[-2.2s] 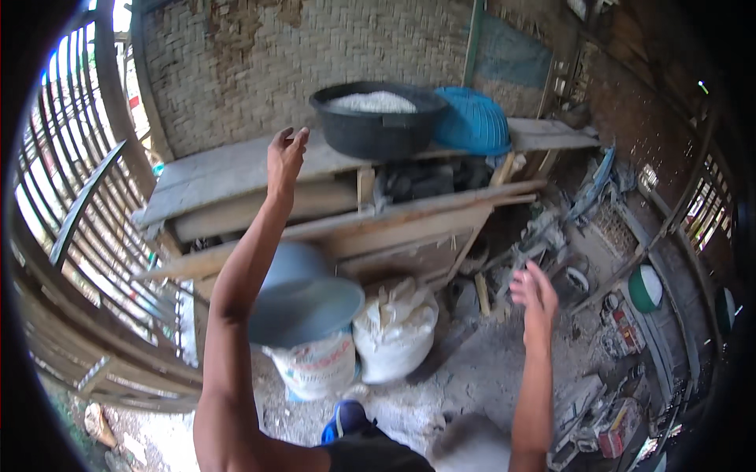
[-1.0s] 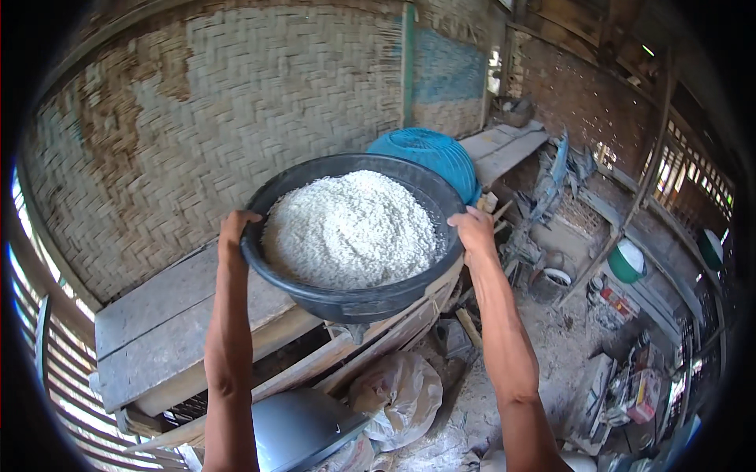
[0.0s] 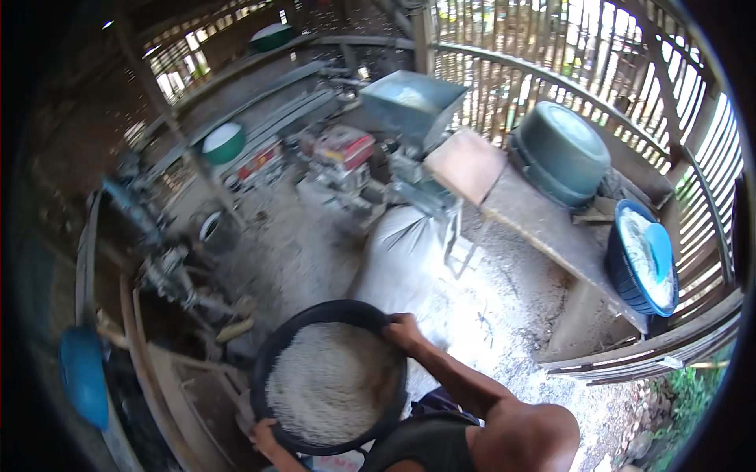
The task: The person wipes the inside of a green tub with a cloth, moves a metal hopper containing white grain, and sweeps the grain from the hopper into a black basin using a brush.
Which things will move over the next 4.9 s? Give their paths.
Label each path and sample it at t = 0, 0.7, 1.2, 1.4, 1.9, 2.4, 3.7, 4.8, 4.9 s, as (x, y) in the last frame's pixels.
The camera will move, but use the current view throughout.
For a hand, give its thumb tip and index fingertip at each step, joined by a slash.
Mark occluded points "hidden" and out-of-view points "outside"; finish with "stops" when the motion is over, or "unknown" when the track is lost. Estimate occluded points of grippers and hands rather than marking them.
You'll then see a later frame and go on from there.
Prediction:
black basin of white grain: (330, 378) (495, 214) (507, 199) (503, 204) (506, 194) (501, 199) (512, 186) (519, 181) (519, 181)
large grey-green plastic tub: (560, 153) (560, 153) (563, 162) (571, 164) hidden hidden (611, 159) (602, 164) (602, 164)
left hand: (269, 425)/(266, 420) (413, 228)/(411, 223) (426, 191)/(426, 189) (426, 185)/(428, 182) (435, 174)/(433, 176) (436, 237)/(431, 231) (441, 199)/(438, 198) (411, 191)/(392, 175) (413, 191)/(394, 175)
right hand: (384, 330)/(383, 328) (566, 215)/(556, 216) (597, 212)/(584, 212) (614, 215)/(603, 214) unknown

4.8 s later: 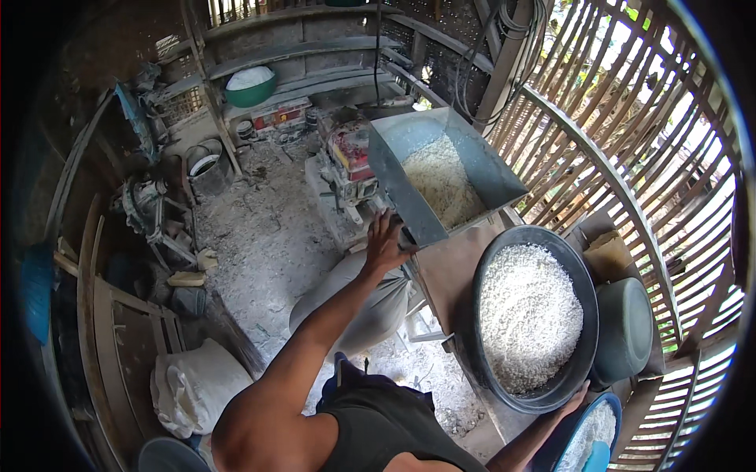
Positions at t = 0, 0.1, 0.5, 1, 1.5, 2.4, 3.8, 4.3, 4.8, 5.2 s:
large grey-green plastic tub: (621, 329) (621, 329) (621, 329) (621, 329) (621, 329) (654, 337) (636, 361) stops
brush with red-tipped handle: hidden hidden hidden hidden hidden hidden hidden (586, 290) (607, 198) (438, 148)
left hand: (412, 251)/(400, 223) (415, 252)/(403, 224) (409, 255)/(396, 227) (391, 239)/(374, 215) (370, 229)/(366, 208) (361, 234)/(353, 217) (322, 261)/(312, 248) (370, 237)/(365, 226) (406, 249)/(379, 221) (426, 254)/(412, 231)
right hand: (578, 381)/(578, 377) (565, 394)/(572, 388) (543, 425)/(549, 419) (547, 372)/(565, 363) (549, 340)/(552, 333) (643, 285)/(642, 290) (530, 286)/(533, 270) (588, 298)/(587, 289) (629, 193)/(626, 189) (438, 138)/(439, 145)

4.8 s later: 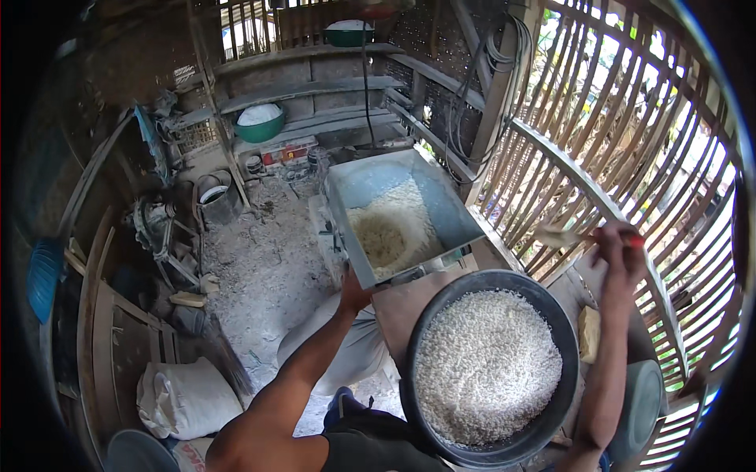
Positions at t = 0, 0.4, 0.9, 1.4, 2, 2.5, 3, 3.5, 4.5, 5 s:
brush with red-tipped handle: (585, 238) (410, 191) (395, 198) (400, 171) (427, 172) (426, 204) (438, 188) (437, 227) (423, 250) (427, 233)
left hand: (386, 291)/(364, 261) (403, 297)/(390, 273) (402, 296)/(383, 270) (407, 299)/(388, 275) (405, 296)/(388, 272) (408, 296)/(390, 273) (407, 296)/(389, 271) (404, 296)/(385, 270) (407, 296)/(390, 273) (400, 295)/(381, 270)
right hand: (612, 230)/(608, 225) (409, 181)/(412, 187) (390, 201)/(394, 207) (405, 157)/(403, 167) (430, 164)/(430, 170) (425, 191)/(430, 209) (420, 197)/(421, 206) (433, 213)/(439, 229) (423, 249)/(423, 251) (414, 239)/(414, 244)

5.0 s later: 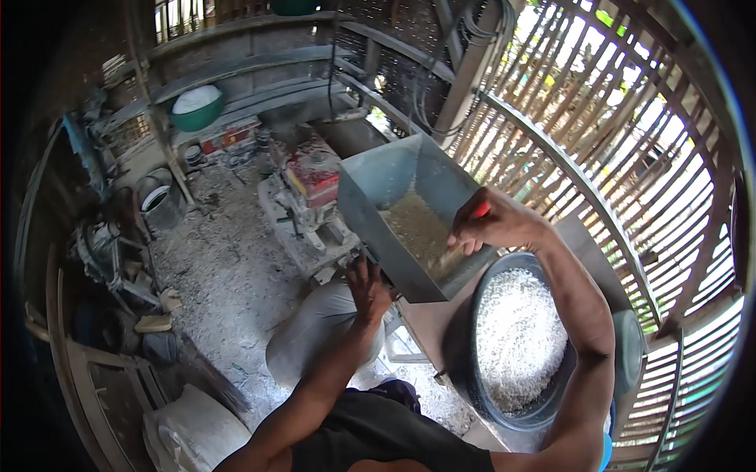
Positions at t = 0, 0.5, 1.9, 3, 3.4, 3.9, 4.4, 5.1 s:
brush with red-tipped handle: (464, 234) (460, 244) (418, 226) (460, 231) (457, 236) (560, 258) (570, 374) (583, 338)
left hand: (401, 286)/(378, 263) (407, 289)/(385, 265) (407, 285)/(385, 263) (405, 286)/(385, 260) (405, 287)/(384, 258) (383, 300)/(376, 288) (496, 351)/(499, 347) (495, 369)/(481, 374)
right hand: (454, 242)/(448, 244) (462, 239)/(463, 240) (405, 216)/(406, 229) (468, 230)/(463, 232) (456, 237)/(456, 238) (577, 264)/(563, 255) (576, 378)/(572, 372) (583, 342)/(582, 336)

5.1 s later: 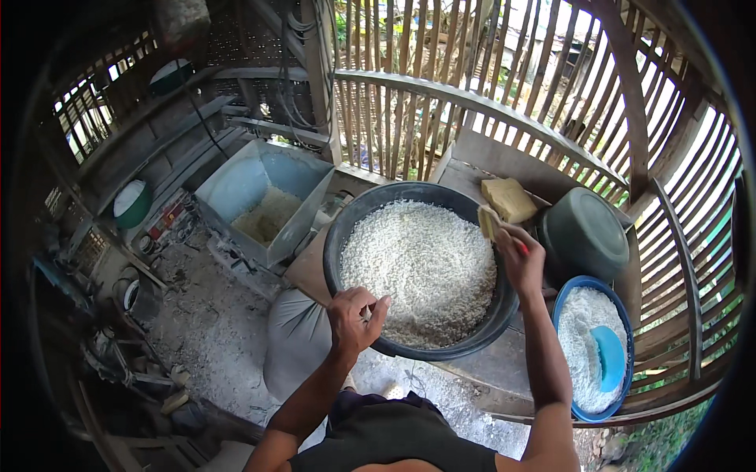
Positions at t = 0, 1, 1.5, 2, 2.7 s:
brush with red-tipped handle: (501, 232) (411, 202) (394, 216) (494, 259) (474, 238)
left hand: (387, 301)/(373, 311) (388, 273)/(385, 266) (380, 275)/(374, 276) (388, 282)/(383, 269) (392, 282)/(388, 276)
right hand: (502, 237)/(500, 232) (403, 206)/(405, 201) (393, 230)/(387, 226) (490, 259)/(493, 258) (463, 235)/(471, 244)

